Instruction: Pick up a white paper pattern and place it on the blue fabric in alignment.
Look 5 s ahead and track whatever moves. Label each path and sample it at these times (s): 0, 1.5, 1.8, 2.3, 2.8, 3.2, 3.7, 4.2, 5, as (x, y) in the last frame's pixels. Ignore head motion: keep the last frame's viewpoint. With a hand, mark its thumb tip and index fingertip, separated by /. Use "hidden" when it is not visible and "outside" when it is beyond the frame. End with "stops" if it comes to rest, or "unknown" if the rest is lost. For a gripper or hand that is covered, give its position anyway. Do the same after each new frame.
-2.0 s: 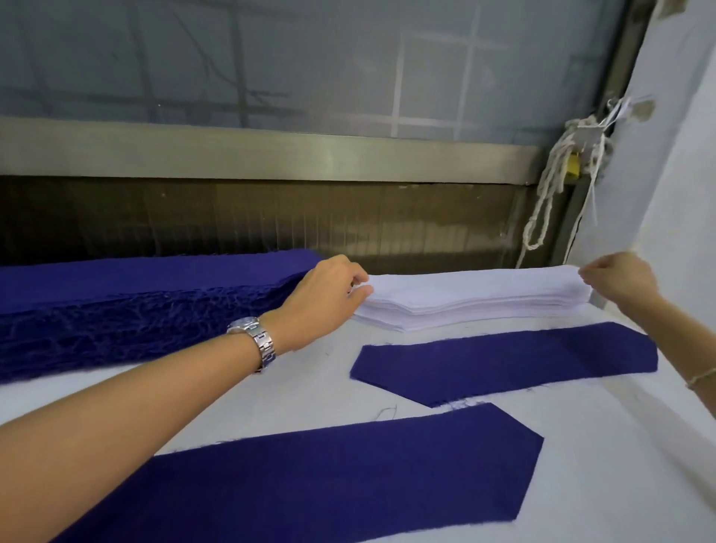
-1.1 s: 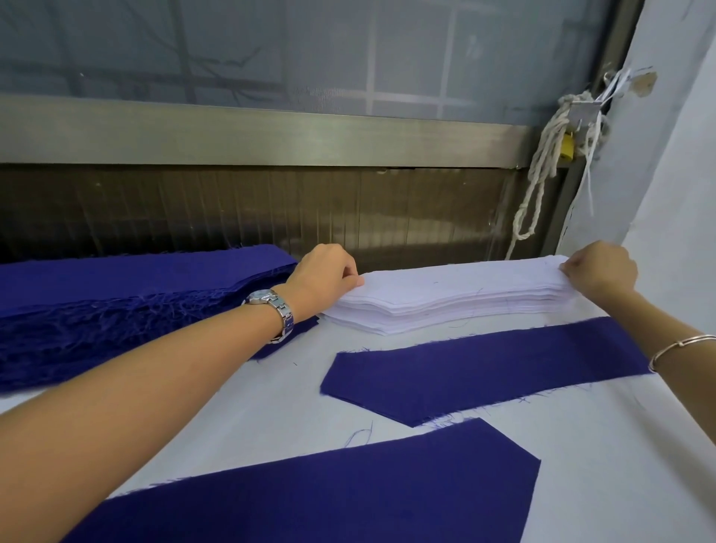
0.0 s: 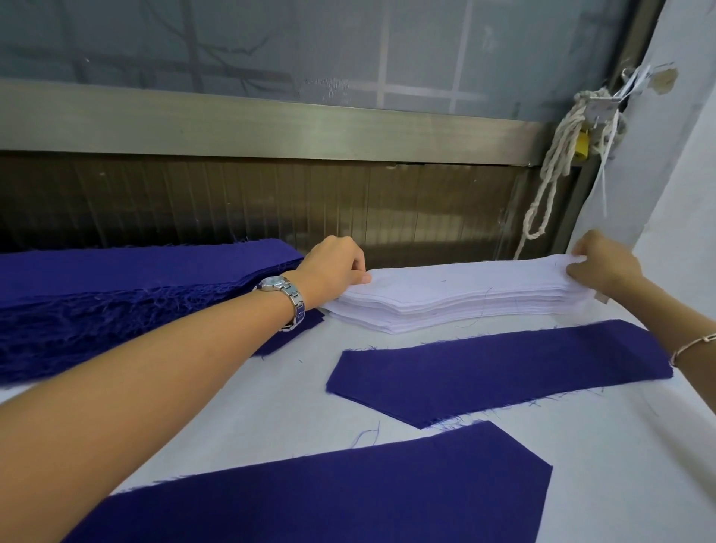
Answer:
white paper pattern: (468, 279) (481, 267) (483, 266) (482, 240) (383, 310) (291, 411) (262, 511) (266, 516) (255, 523)
left hand: (370, 274)/(360, 280) (368, 275)/(363, 260) (368, 272)/(369, 265) (347, 221)/(341, 230) (183, 294)/(190, 319) outside/(3, 462) outside outside outside
right hand: (575, 269)/(580, 255) (601, 248)/(599, 251) (607, 247)/(610, 246) (610, 225)/(616, 225) (548, 277)/(555, 281) (506, 358)/(502, 355) (512, 432)/(516, 431) (511, 447)/(532, 434) (495, 432)/(533, 441)

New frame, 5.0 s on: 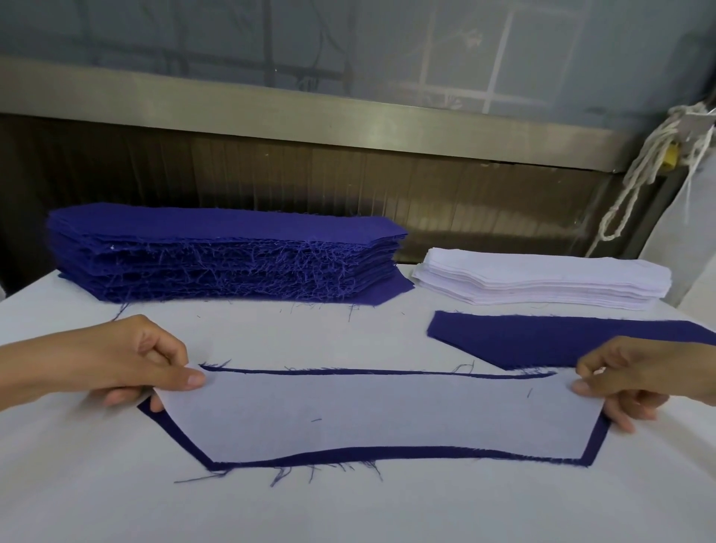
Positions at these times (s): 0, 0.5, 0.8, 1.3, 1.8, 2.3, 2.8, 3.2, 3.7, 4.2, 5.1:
white paper pattern: (546, 270) (546, 270) (546, 270) (546, 270) (546, 270) (546, 270) (546, 270) (550, 268) (549, 268) (555, 267) (560, 261)
left hand: (202, 386)/(167, 399) (200, 388)/(155, 396) (197, 387)/(143, 396) (177, 393)/(131, 393) (267, 304)/(255, 319) (450, 263)/(449, 260) (450, 249)/(454, 262) (459, 250)/(459, 257) (463, 253)/(449, 249) (463, 254)/(454, 246) (462, 246)/(458, 240)
right hand: (565, 383)/(597, 396) (564, 389)/(596, 402) (574, 394)/(613, 403) (582, 392)/(611, 398) (599, 294)/(607, 318) (646, 268)/(649, 276) (671, 268)/(688, 274) (661, 271)/(673, 279) (651, 273)/(649, 267) (668, 266)/(683, 261) (679, 261)/(685, 258)

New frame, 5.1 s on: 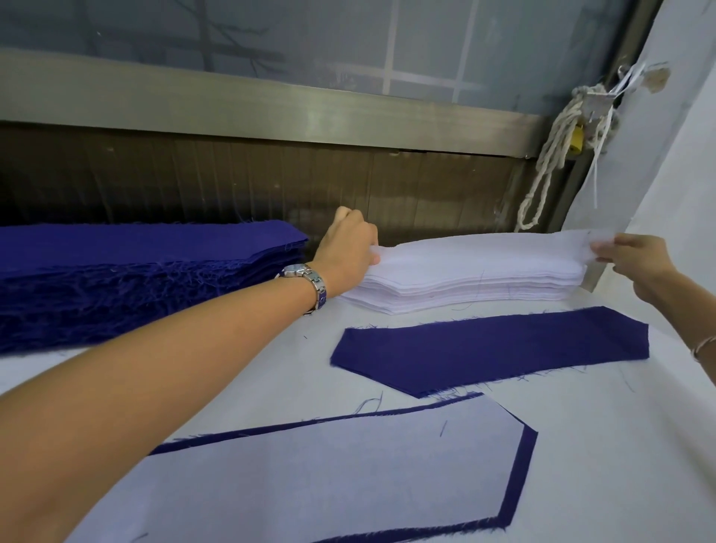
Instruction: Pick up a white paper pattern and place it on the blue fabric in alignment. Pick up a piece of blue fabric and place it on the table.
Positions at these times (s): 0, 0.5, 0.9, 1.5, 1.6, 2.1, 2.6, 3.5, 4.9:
white paper pattern: (479, 256) (489, 258) (492, 240) (378, 301) (342, 326) (267, 450) (261, 478) (280, 467) (275, 464)
left hand: (376, 247)/(372, 241) (388, 231)/(385, 234) (384, 203)/(376, 213) (184, 295)/(140, 326) (122, 330)/(79, 350) outside outside outside outside
right hand: (592, 246)/(597, 242) (595, 245)/(600, 244) (618, 241)/(625, 235) (548, 274)/(553, 286) (536, 289)/(553, 304) (516, 404)/(523, 393) (495, 431)/(522, 422) (494, 416)/(515, 405) (500, 414)/(525, 414)

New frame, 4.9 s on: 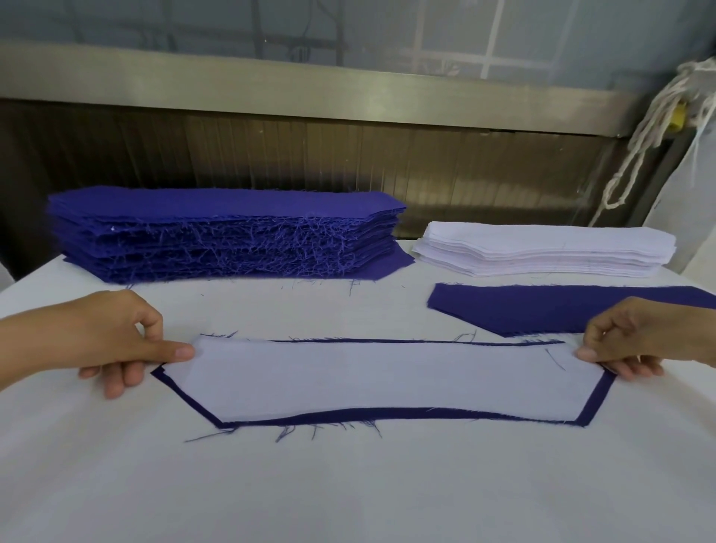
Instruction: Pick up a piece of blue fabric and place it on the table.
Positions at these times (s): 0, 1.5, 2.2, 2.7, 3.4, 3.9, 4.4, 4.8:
blue fabric piece: (227, 203) (227, 203) (221, 189) (226, 183) (229, 179) (225, 134) (373, 290) (400, 361)
left hand: (195, 358)/(140, 363) (206, 190)/(205, 185) (240, 205)/(236, 187) (241, 205)/(241, 161) (113, 176)/(110, 165) (49, 102)/(56, 108) (167, 268)/(178, 286) (192, 331)/(182, 354)
right hand: (576, 358)/(599, 366) (376, 192)/(380, 196) (383, 173)/(388, 162) (389, 168)/(390, 164) (402, 165)/(401, 157) (468, 149)/(474, 141) (585, 268)/(581, 269) (577, 332)/(583, 336)

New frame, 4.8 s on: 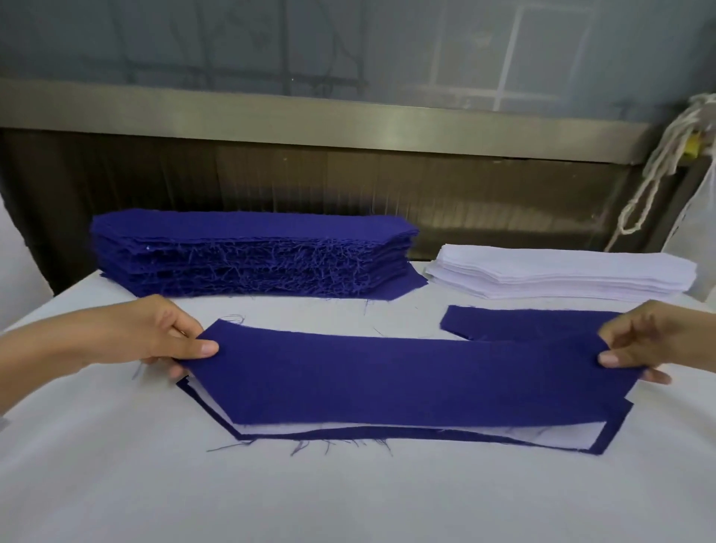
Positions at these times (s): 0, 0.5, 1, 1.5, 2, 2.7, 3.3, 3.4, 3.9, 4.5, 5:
blue fabric piece: (408, 433) (408, 433) hidden hidden hidden hidden (410, 422) (420, 402) hidden hidden hidden
blue fabric piece: (412, 381) (406, 395) (407, 400) (404, 400) (407, 398) (404, 400) (415, 376) (428, 355) (534, 289) (592, 310) (587, 329)
left hand: (217, 345)/(205, 367) (219, 360)/(187, 377) (226, 367)/(199, 379) (209, 365)/(181, 373) (229, 379)/(195, 375) (233, 380)/(228, 370) (234, 364)/(243, 363) (244, 349)/(253, 348) (386, 293)/(384, 304) (469, 303)/(461, 309) (464, 316)/(448, 326)
right hand: (593, 358)/(599, 362) (589, 365)/(602, 370) (593, 381)/(598, 376) (608, 391)/(609, 383) (596, 393)/(602, 380) (592, 378)/(585, 374) (620, 364)/(649, 371) (632, 352)/(655, 356) (700, 274)/outside outside outside

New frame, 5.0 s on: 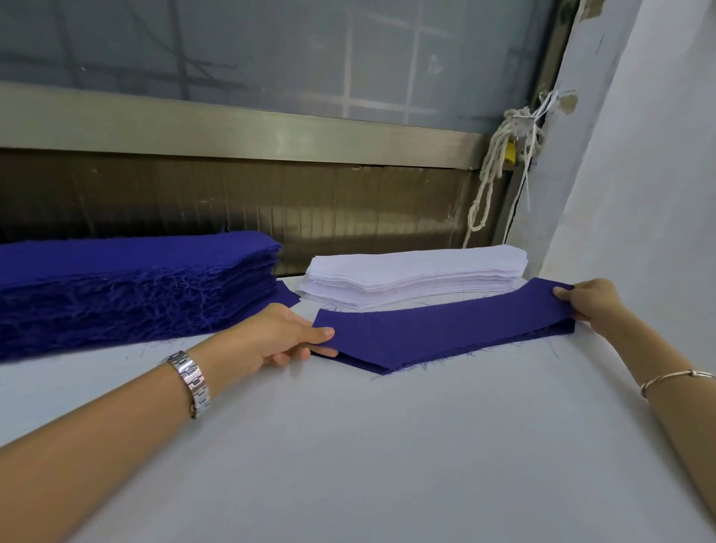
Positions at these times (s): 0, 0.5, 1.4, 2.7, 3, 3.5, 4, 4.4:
blue fabric piece: (445, 327) (448, 329) (447, 330) (356, 344) stops
blue fabric piece: (123, 255) (123, 255) (123, 255) (123, 255) (123, 255) (129, 260) (135, 253) (136, 241)
left hand: (333, 334)/(322, 345) (333, 335)/(315, 360) (330, 335)/(305, 364) (167, 232)/(162, 230) (34, 228)/(40, 219) outside outside outside
right hand: (553, 296)/(568, 305) (560, 305)/(582, 306) (578, 304)/(580, 308) (359, 235)/(360, 234) (265, 223)/(271, 229) (247, 230)/(255, 218) (253, 206)/(260, 203) (264, 208)/(262, 205)

